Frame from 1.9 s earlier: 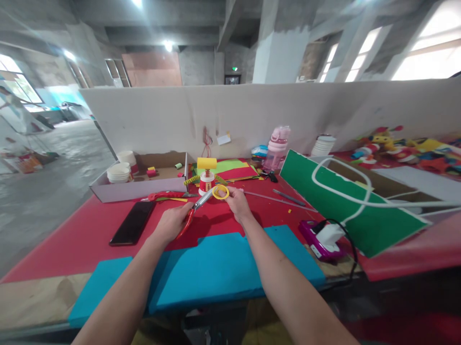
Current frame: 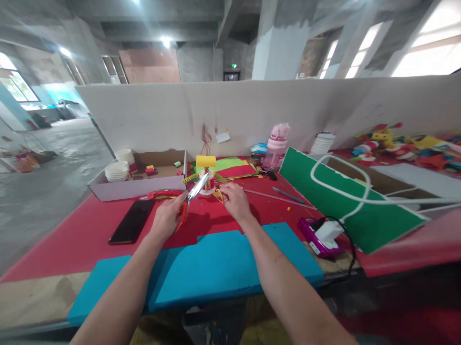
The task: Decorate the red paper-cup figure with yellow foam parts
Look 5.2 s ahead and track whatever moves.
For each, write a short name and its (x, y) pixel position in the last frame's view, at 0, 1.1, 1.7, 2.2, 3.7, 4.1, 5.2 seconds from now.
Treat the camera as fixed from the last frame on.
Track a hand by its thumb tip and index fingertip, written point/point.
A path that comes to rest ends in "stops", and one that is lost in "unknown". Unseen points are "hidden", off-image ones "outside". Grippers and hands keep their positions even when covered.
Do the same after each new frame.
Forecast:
left hand: (180, 209)/(187, 195) (184, 208)/(188, 195) (191, 211)/(193, 201) stops

